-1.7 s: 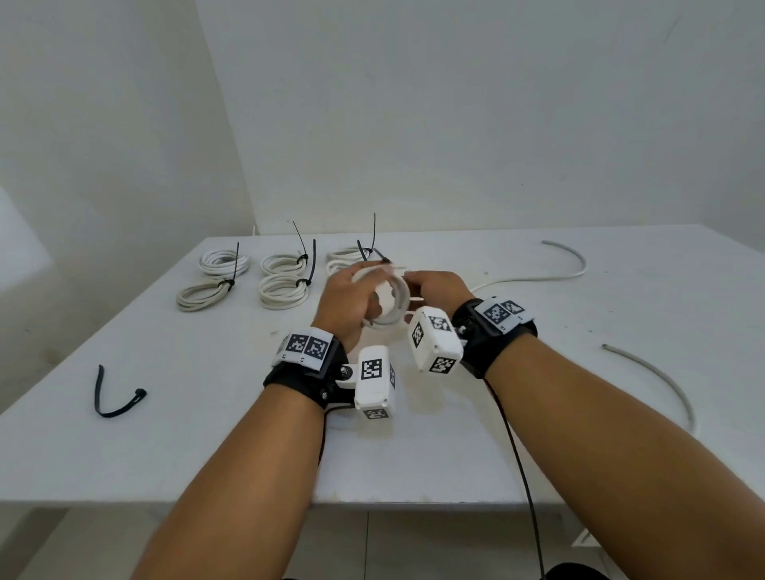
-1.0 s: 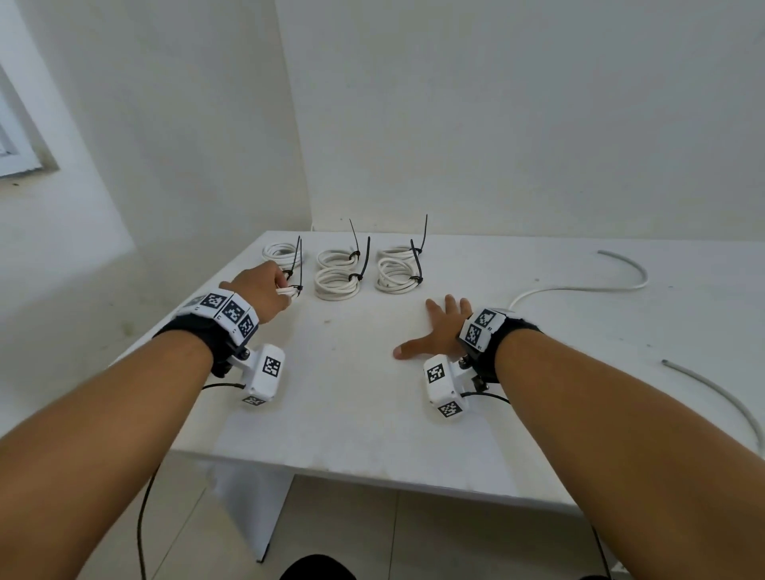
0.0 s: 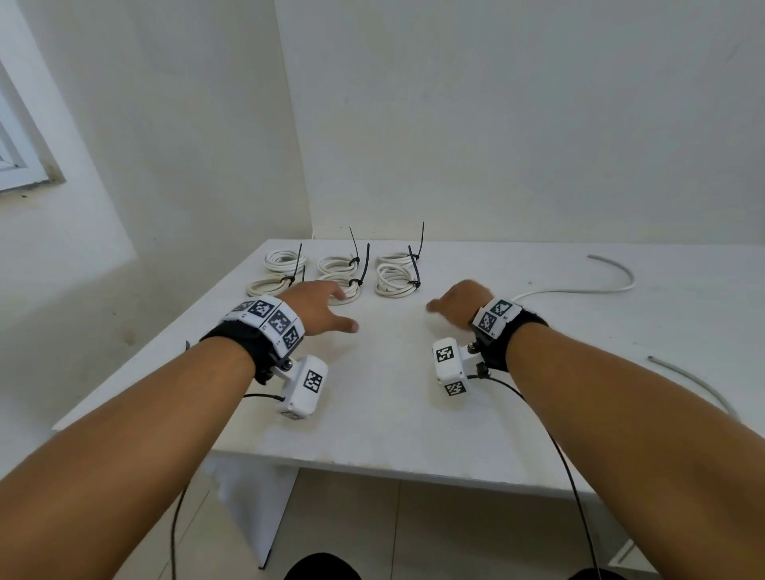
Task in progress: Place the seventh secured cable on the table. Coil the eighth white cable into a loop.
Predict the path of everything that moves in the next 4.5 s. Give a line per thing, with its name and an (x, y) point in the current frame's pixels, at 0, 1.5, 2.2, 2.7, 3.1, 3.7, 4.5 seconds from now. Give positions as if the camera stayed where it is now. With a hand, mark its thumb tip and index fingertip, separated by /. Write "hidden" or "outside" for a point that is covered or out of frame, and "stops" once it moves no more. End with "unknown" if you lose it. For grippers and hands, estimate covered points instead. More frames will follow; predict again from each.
white cable: (532, 292) (628, 334) (632, 380) (664, 341) (646, 353) (458, 238) (407, 300)
left hand: (358, 328)/(344, 297) (433, 284)/(417, 243) (487, 217)/(497, 222) (495, 217)/(499, 233) (478, 243)/(490, 253) (429, 229)/(432, 260) (394, 213)/(414, 229)
right hand: (426, 307)/(450, 312) (483, 217)/(496, 230) (537, 221)/(526, 237) (560, 131)/(551, 149) (570, 182)/(563, 198) (473, 242)/(472, 247) (433, 324)/(435, 336)

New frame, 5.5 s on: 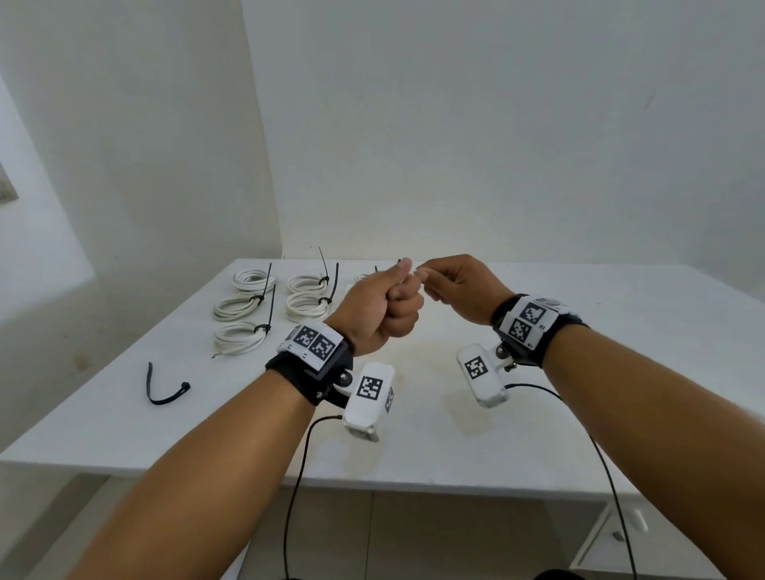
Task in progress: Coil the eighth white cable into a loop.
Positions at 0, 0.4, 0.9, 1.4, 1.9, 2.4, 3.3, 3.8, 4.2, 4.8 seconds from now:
white cable: (415, 273) (426, 290) (433, 322) (449, 293) (423, 295) (422, 328) (444, 275) (391, 312) (399, 336) (410, 307)
left hand: (406, 258)/(393, 295) (418, 223)/(421, 252) (431, 271)/(428, 292) (441, 293)/(422, 323) (396, 222)/(409, 257) (432, 274)/(425, 302) (439, 261)/(426, 304) (358, 214)/(378, 250) (407, 286)/(397, 328) (429, 288)/(399, 302)
right hand: (416, 271)/(427, 297) (420, 292)/(434, 320) (447, 321)/(445, 327) (455, 287)/(458, 291) (424, 287)/(425, 326) (430, 329)/(430, 333) (448, 270)/(445, 277) (401, 324)/(392, 330) (416, 327)/(413, 332) (435, 282)/(424, 272)

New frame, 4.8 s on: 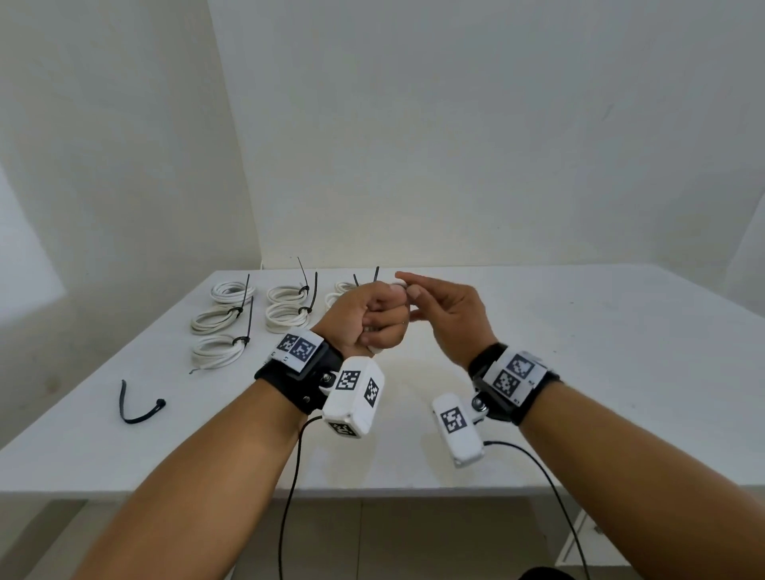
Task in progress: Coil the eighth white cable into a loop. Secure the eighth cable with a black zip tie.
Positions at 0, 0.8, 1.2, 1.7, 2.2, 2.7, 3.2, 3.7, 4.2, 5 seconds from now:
white cable: (385, 313) (399, 318) (345, 316) (101, 365) (43, 395) (255, 328) (399, 327) (405, 340) (385, 325) (396, 339)
black zip tie: (132, 421) (132, 421) (132, 421) (132, 421) (109, 397) (331, 335) (430, 300) (410, 300) (379, 314) (402, 304)
left hand: (402, 294)/(374, 309) (395, 272)/(403, 297) (338, 273)/(332, 291) (79, 335)/(64, 355) (21, 367)/(8, 385) (250, 298)/(238, 311) (398, 297)/(392, 304) (406, 310)/(403, 316) (380, 296)/(385, 299) (396, 311)/(392, 319)
right hand: (409, 288)/(397, 279) (418, 297)/(406, 284) (355, 300)/(347, 286) (171, 378)/(176, 383) (147, 403)/(154, 399) (344, 319)/(345, 332) (433, 300)/(436, 295) (406, 318)/(410, 321) (401, 315)/(404, 308) (403, 299)/(405, 299)

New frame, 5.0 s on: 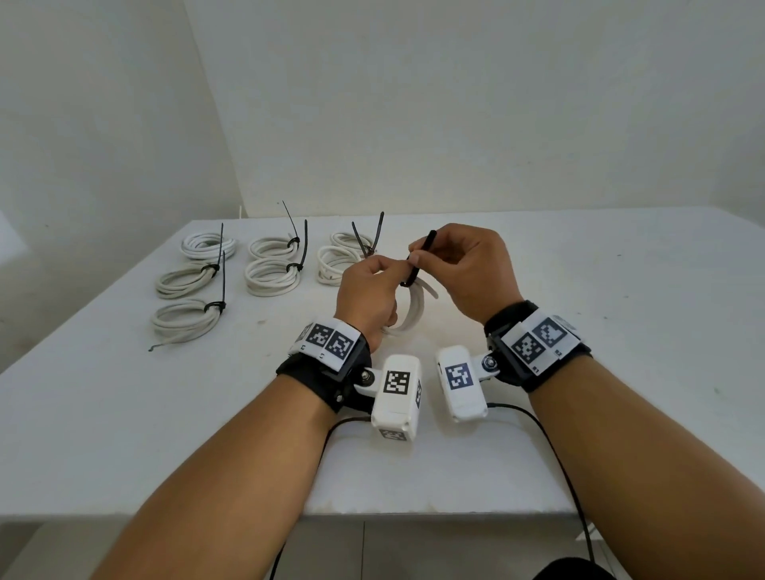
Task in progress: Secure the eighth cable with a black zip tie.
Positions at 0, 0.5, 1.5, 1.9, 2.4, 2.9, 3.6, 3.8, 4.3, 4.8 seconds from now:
white cable: (406, 305) (411, 307) (391, 297) (392, 297) (395, 296) (395, 278) (426, 310) (417, 310) (416, 313) (297, 284)
black zip tie: (417, 262) (433, 263) (417, 272) (417, 273) (421, 275) (425, 274) (448, 270) (438, 261) (441, 262) (305, 271)
left hand: (406, 269)/(402, 280) (420, 269)/(420, 273) (393, 259)/(392, 261) (394, 262)/(393, 267) (399, 264)/(397, 269) (421, 264)/(414, 270) (429, 264)/(435, 280) (416, 263)/(431, 272) (432, 281)/(424, 281) (293, 288)/(297, 274)
right hand: (416, 254)/(420, 254) (428, 256)/(432, 262) (419, 258)/(416, 268) (419, 257)/(417, 268) (422, 259)/(419, 269) (424, 254)/(423, 261) (459, 235)/(459, 243) (437, 235)/(430, 255) (436, 243)/(427, 264) (421, 319)/(446, 314)

